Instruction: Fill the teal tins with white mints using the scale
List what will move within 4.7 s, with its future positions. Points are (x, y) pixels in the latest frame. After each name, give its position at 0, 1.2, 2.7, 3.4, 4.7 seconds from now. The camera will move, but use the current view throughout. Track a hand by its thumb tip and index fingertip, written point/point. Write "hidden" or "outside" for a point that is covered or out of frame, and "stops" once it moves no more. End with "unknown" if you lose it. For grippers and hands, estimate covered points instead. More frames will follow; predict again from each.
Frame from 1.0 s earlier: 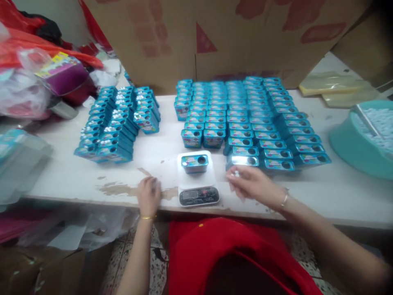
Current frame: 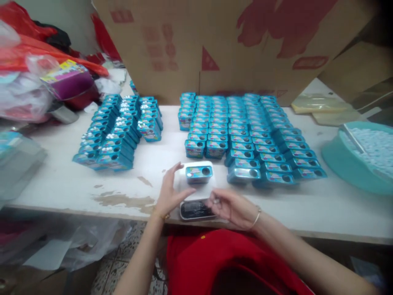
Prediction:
teal mint tin: (199, 174) (201, 175) (203, 173) (206, 171) (184, 123)
handful of white mints: (216, 200) (226, 191) (232, 204) (235, 204) (244, 204)
left hand: (191, 189)/(180, 166) (194, 181)/(195, 171) (225, 201)/(231, 199) (213, 182)/(211, 162) (157, 137)/(156, 136)
right hand: (212, 188)/(213, 197) (222, 185)/(219, 184) (229, 196)/(225, 193) (232, 196)/(227, 194) (239, 198)/(237, 194)

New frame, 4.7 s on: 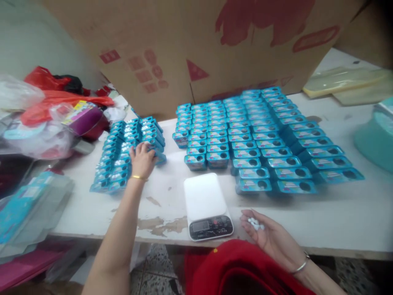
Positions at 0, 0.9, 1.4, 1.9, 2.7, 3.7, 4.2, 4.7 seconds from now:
teal mint tin: (154, 156) (200, 192) (200, 192) (200, 192) (200, 192) (200, 192) (200, 192) (195, 187)
handful of white mints: (255, 224) (262, 236) (256, 235) (244, 229) (234, 208) (223, 197) hidden hidden
left hand: (157, 158)/(156, 157) (172, 192)/(168, 189) (176, 200)/(173, 194) (197, 213)/(191, 194) (229, 218)/(238, 206) (188, 194)/(195, 189) (169, 201)/(171, 194) (193, 195)/(194, 181)
right hand: (249, 216)/(247, 212) (256, 226)/(251, 223) (251, 225)/(244, 222) (239, 218)/(233, 218) (235, 190)/(218, 190) (236, 184)/(221, 183) (253, 220)/(249, 214) (245, 219)/(243, 219)

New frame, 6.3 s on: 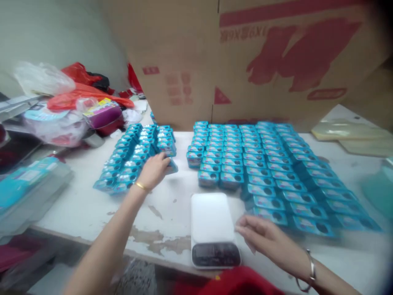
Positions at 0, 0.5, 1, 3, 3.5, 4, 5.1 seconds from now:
teal mint tin: (168, 166) (223, 216) (218, 214) stops
left hand: (172, 167)/(169, 167) (229, 226)/(224, 223) (180, 225)/(176, 223) unknown
right hand: (236, 220)/(239, 232) (263, 283)/(264, 291) (274, 277)/(270, 275) outside unknown

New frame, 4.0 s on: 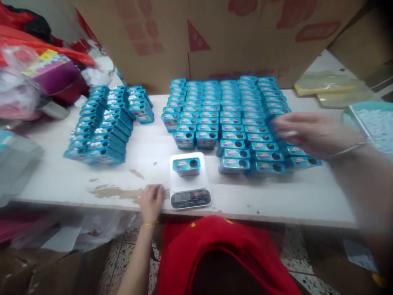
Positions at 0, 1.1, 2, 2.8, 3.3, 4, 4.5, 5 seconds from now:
teal mint tin: (186, 166) (186, 166) (186, 166) (177, 158) (165, 126) stops
teal mint tin: (141, 112) (141, 112) (141, 112) (141, 112) (141, 112) (143, 134) (190, 166) (183, 165)
handful of white mints: hidden (197, 156) (234, 201) hidden hidden (235, 200) (235, 206) (236, 206)
left hand: (161, 189)/(162, 188) (160, 190)/(162, 190) (160, 190)/(162, 189) (177, 162)/(176, 149) (162, 126)/(161, 118) (147, 132)/(142, 133) (194, 171)/(194, 161) (149, 180)/(147, 176)

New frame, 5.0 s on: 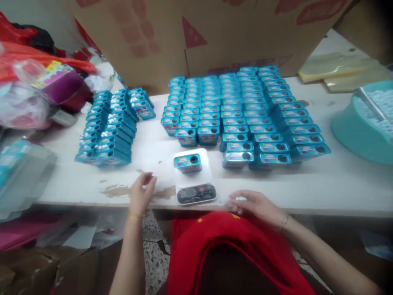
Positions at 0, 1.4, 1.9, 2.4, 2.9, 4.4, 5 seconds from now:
teal mint tin: (187, 163) (187, 163) (187, 163) (187, 163) (187, 163) (187, 163) (195, 174)
handful of white mints: (241, 198) hidden hidden hidden (194, 153) (206, 161) (217, 186)
right hand: (232, 200)/(231, 199) outside outside (351, 94)/(349, 93) (193, 159)/(189, 161) (195, 170)/(203, 172) (212, 172)/(209, 183)

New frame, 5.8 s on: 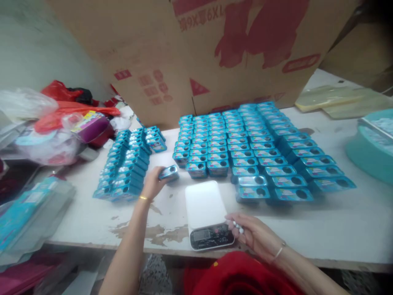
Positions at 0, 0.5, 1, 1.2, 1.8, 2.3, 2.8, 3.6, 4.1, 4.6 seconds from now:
teal mint tin: (168, 173) (180, 164) stops
teal mint tin: (157, 143) (155, 142) (164, 169) (201, 193) (203, 196) stops
handful of white mints: (238, 227) (235, 226) (237, 221) (247, 234) (263, 250) (222, 195) hidden hidden hidden hidden
left hand: (172, 177)/(168, 170) (159, 145)/(157, 141) (166, 172)/(161, 172) (204, 200)/(200, 193) (168, 211)/(165, 205) (170, 223)/(167, 219) (168, 224)/(168, 221) unknown
right hand: (232, 217)/(229, 218) (229, 213)/(227, 218) (232, 223)/(228, 222) (240, 236)/(236, 235) (256, 255)/(252, 249) (217, 203)/(214, 202) (210, 197)/(204, 195) outside unknown

